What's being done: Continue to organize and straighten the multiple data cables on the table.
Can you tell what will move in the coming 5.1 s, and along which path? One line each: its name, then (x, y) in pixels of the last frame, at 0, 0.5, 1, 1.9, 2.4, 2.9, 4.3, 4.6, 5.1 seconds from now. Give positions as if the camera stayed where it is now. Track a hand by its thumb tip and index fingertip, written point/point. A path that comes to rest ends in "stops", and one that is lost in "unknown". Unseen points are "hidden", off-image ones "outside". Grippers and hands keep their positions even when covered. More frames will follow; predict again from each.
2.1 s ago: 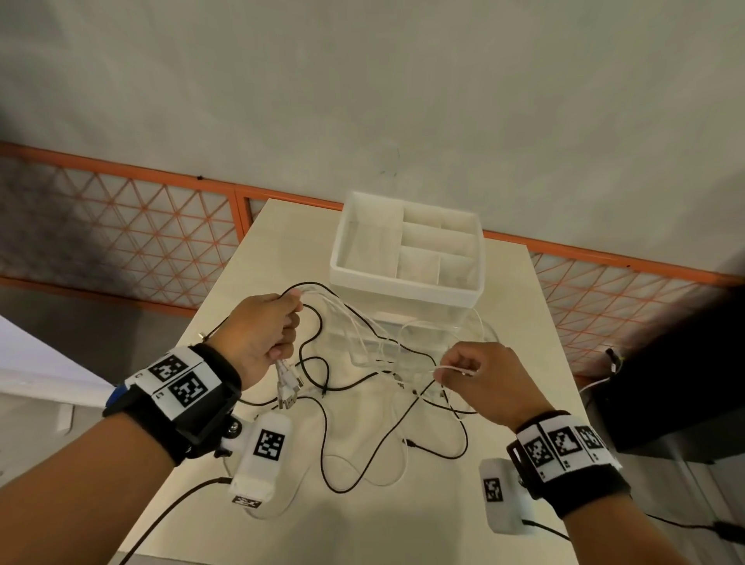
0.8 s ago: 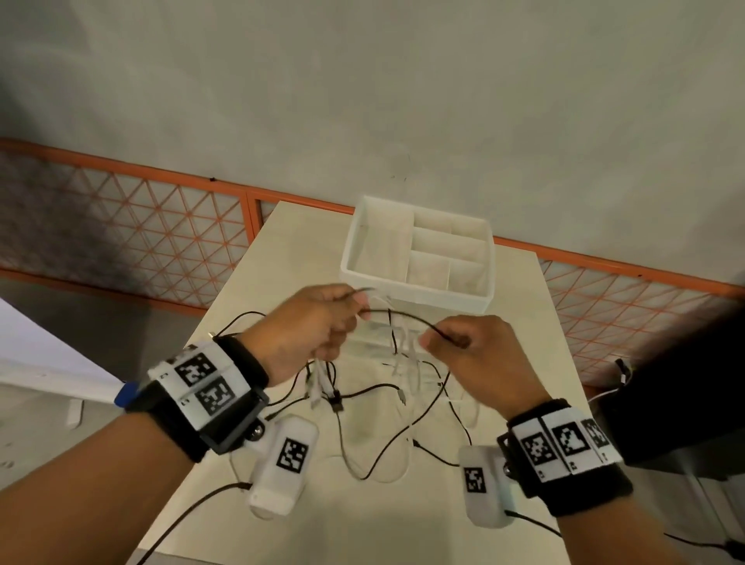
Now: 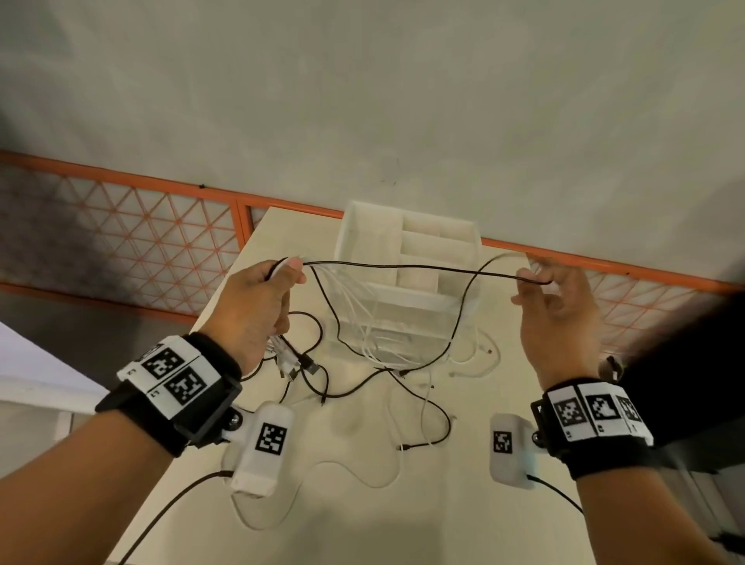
bundle of white and black cables: (347, 298) (333, 297) (393, 296) (350, 338) (387, 372) (355, 387) (373, 377) (372, 354) (378, 347)
black data cable: (431, 267) (432, 277) (418, 319) hidden hidden hidden hidden hidden hidden
white data cable: (343, 467) (343, 467) (343, 467) (343, 467) (343, 467) (343, 467) (436, 308) (395, 322) (390, 314)
left hand: (294, 257)/(300, 278) (281, 267)/(287, 281) (398, 297)/(398, 316) (312, 320)/(312, 339) (333, 374)/(340, 398) (294, 386)/(296, 405) (331, 353)/(320, 374) (337, 326)/(329, 347) (356, 322)/(356, 344)
right hand: (526, 271)/(531, 278) (578, 258)/(555, 273) (387, 344)/(397, 286) (462, 392)/(469, 352) (434, 368)/(432, 368) (350, 481)/(349, 462) (536, 257)/(524, 257) (473, 333)/(476, 285) (416, 323)/(416, 335)

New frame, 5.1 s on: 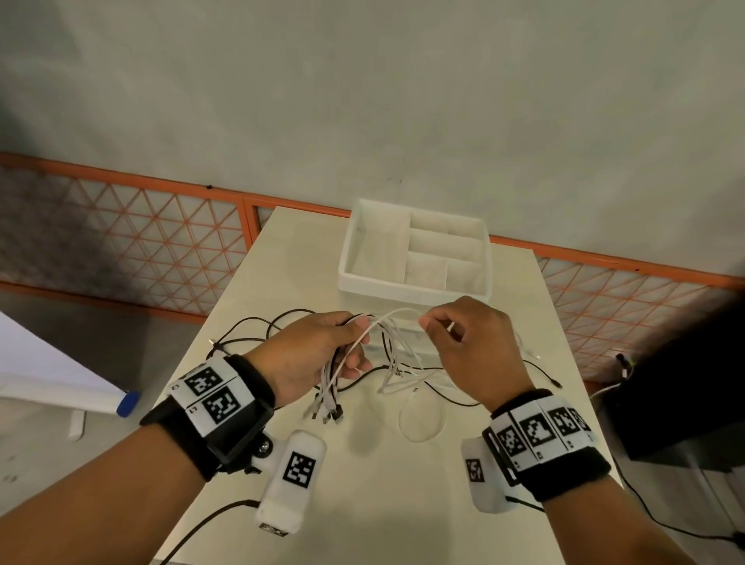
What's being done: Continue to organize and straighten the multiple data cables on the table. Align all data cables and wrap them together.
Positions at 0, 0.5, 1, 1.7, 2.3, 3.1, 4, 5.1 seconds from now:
bundle of white and black cables: (389, 344) (397, 348) (401, 398) (383, 371) (379, 367) (458, 358) (446, 369) (423, 355)
black data cable: (242, 327) (242, 327) (242, 327) (242, 327) (207, 398) (328, 356) (361, 359) (393, 476)
left hand: (366, 318)/(366, 340) (379, 326)/(389, 357) (340, 380)/(342, 399) (271, 399)/(269, 382) (277, 426)/(277, 416) (294, 367)/(299, 378) (336, 348)/(345, 353) (394, 379)/(358, 291)
right hand: (426, 319)/(426, 331) (391, 386)/(408, 397) (427, 413)/(428, 365) (372, 373)/(372, 401) (364, 371)/(364, 394) (447, 357)/(448, 379) (433, 376)/(423, 385) (414, 357)/(400, 376)

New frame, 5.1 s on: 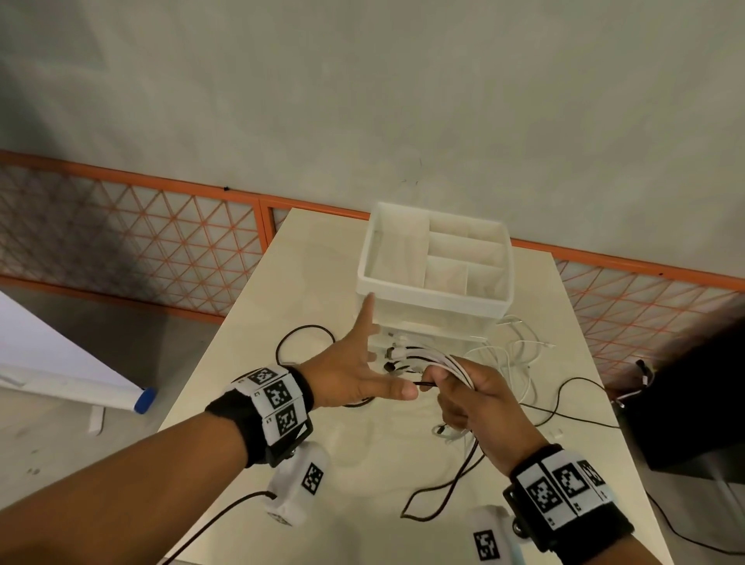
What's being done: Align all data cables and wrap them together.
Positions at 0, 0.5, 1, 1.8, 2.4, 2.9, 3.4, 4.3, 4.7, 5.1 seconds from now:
bundle of white and black cables: (445, 362) (413, 377) (401, 377) (421, 378) (419, 388) (405, 384) (405, 324) (450, 354) (423, 361) (427, 366)
black data cable: (436, 501) (428, 515) (431, 519) (426, 519) (425, 519) (408, 511) hidden hidden hidden hidden
black data cable: (305, 327) (305, 327) (305, 327) (305, 327) (305, 327) (305, 327) (363, 420) (400, 358) hidden hidden
left hand: (415, 387)/(377, 295) (415, 405)/(400, 390) (422, 321)/(427, 373) (415, 336)/(415, 368) (417, 362)/(405, 370) (271, 427)/(271, 415) (384, 349)/(386, 356) (382, 351)/(378, 373) (388, 301)/(406, 329) (448, 353)/(417, 363)
right hand: (436, 365)/(421, 384) (413, 380)/(409, 368) (407, 374)/(391, 339) (402, 378)/(397, 360) (408, 398)/(426, 424) (389, 396)/(407, 414) (391, 330)/(379, 328) (435, 353)/(422, 371) (409, 368)/(406, 381) (404, 384)/(408, 403)

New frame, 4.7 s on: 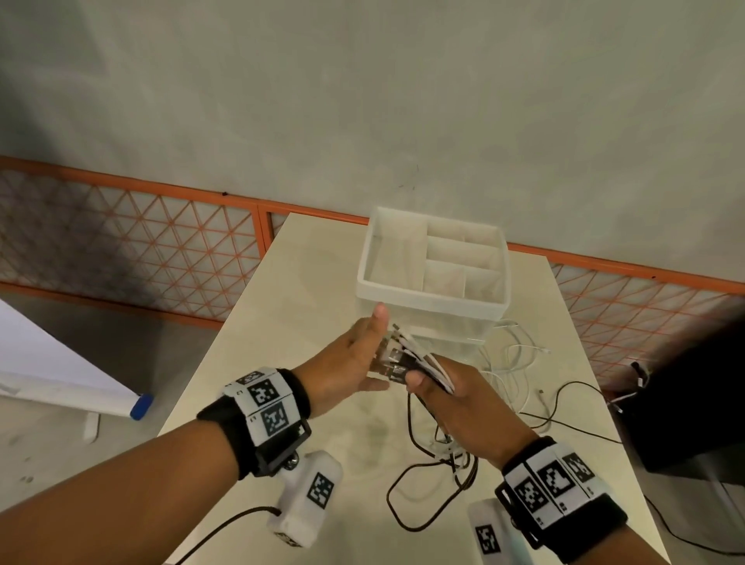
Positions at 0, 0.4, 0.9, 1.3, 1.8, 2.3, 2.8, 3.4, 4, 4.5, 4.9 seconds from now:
bundle of white and black cables: (424, 363) (427, 368) (420, 369) (452, 304) (410, 309) (428, 307) (422, 319) (412, 306) (415, 291) (412, 281) (392, 287)
left hand: (389, 304)/(406, 331) (448, 355)/(417, 366) (436, 310)/(418, 311) (424, 244)/(399, 293) (355, 234)/(338, 287) (409, 261)/(389, 315) (408, 307)/(392, 310) (353, 282)/(363, 295) (343, 227)/(352, 246) (381, 260)/(386, 273) (343, 218)/(349, 236)
right hand: (409, 370)/(406, 383) (405, 386)/(409, 405) (400, 369)/(400, 383) (470, 348)/(474, 356) (493, 386)/(508, 362) (422, 319)/(430, 303) (465, 352)/(453, 357) (496, 345)/(500, 344) (482, 379)/(488, 400) (410, 363)/(418, 324) (448, 417)/(473, 396)

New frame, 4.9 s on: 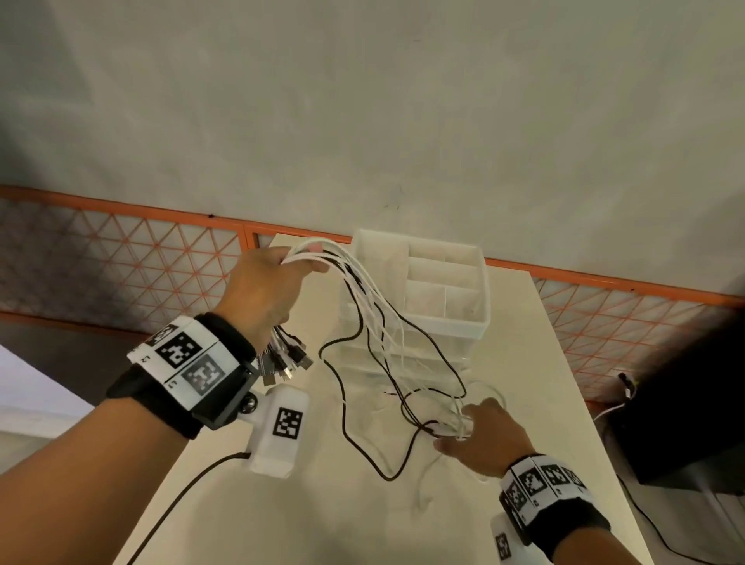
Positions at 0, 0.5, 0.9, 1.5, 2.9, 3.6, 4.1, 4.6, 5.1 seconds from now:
bundle of white and black cables: (372, 309) (395, 300) (386, 314) (401, 328) (401, 334) (413, 318) (386, 327) (393, 309) (375, 319)
left hand: (320, 244)/(327, 261) (382, 276)/(376, 315) (326, 296)/(329, 315) (349, 339)/(330, 349) (364, 269)/(369, 273) (359, 298)/(326, 327) (339, 242)/(332, 271) (348, 253)/(336, 284) (335, 223)/(337, 240)
right hand: (432, 438)/(458, 415) (392, 339)/(388, 329) (435, 351)/(429, 311) (471, 345)/(463, 317) (428, 401)/(454, 437) (471, 346)/(450, 349) (439, 452)/(441, 436) (481, 368)/(460, 376) (449, 444)/(446, 443)

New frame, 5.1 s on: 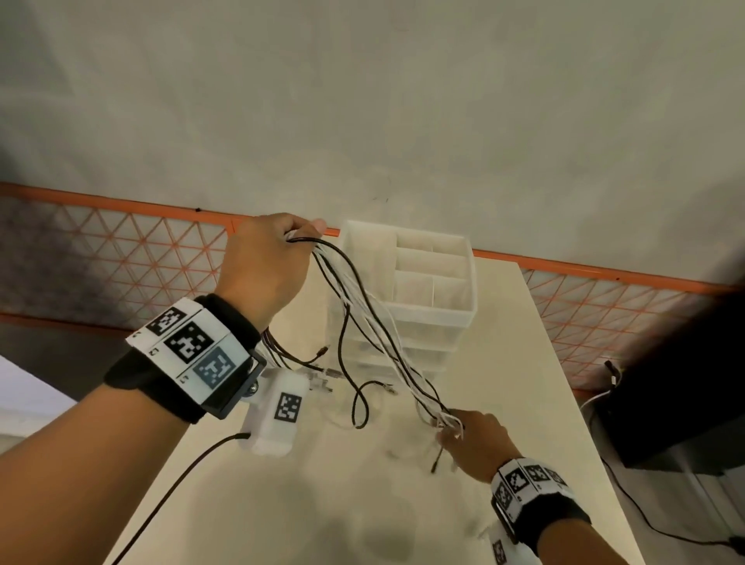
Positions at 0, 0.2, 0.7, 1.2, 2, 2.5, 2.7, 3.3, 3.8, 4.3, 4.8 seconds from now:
bundle of white and black cables: (363, 309) (364, 301) (375, 286) (357, 286) (358, 285) (373, 292) (376, 293) (412, 343) (409, 318) (409, 358) (385, 332)
left hand: (320, 213)/(323, 230) (323, 204)/(329, 224) (369, 225)/(375, 236) (345, 215)/(354, 218) (341, 226)/(348, 223) (391, 298)/(390, 285) (399, 305)/(375, 283) (343, 331)/(308, 387) (335, 294)/(295, 330) (360, 314)/(319, 348) (379, 353)/(351, 369)
right hand: (438, 431)/(435, 430) (436, 439)/(437, 438) (367, 344)/(372, 309) (407, 418)/(415, 377) (426, 433)/(437, 419) (353, 337)/(375, 255) (380, 336)/(405, 356) (495, 338)/(490, 342) (509, 361)/(497, 342) (491, 434)/(488, 377) (401, 336)/(394, 338)

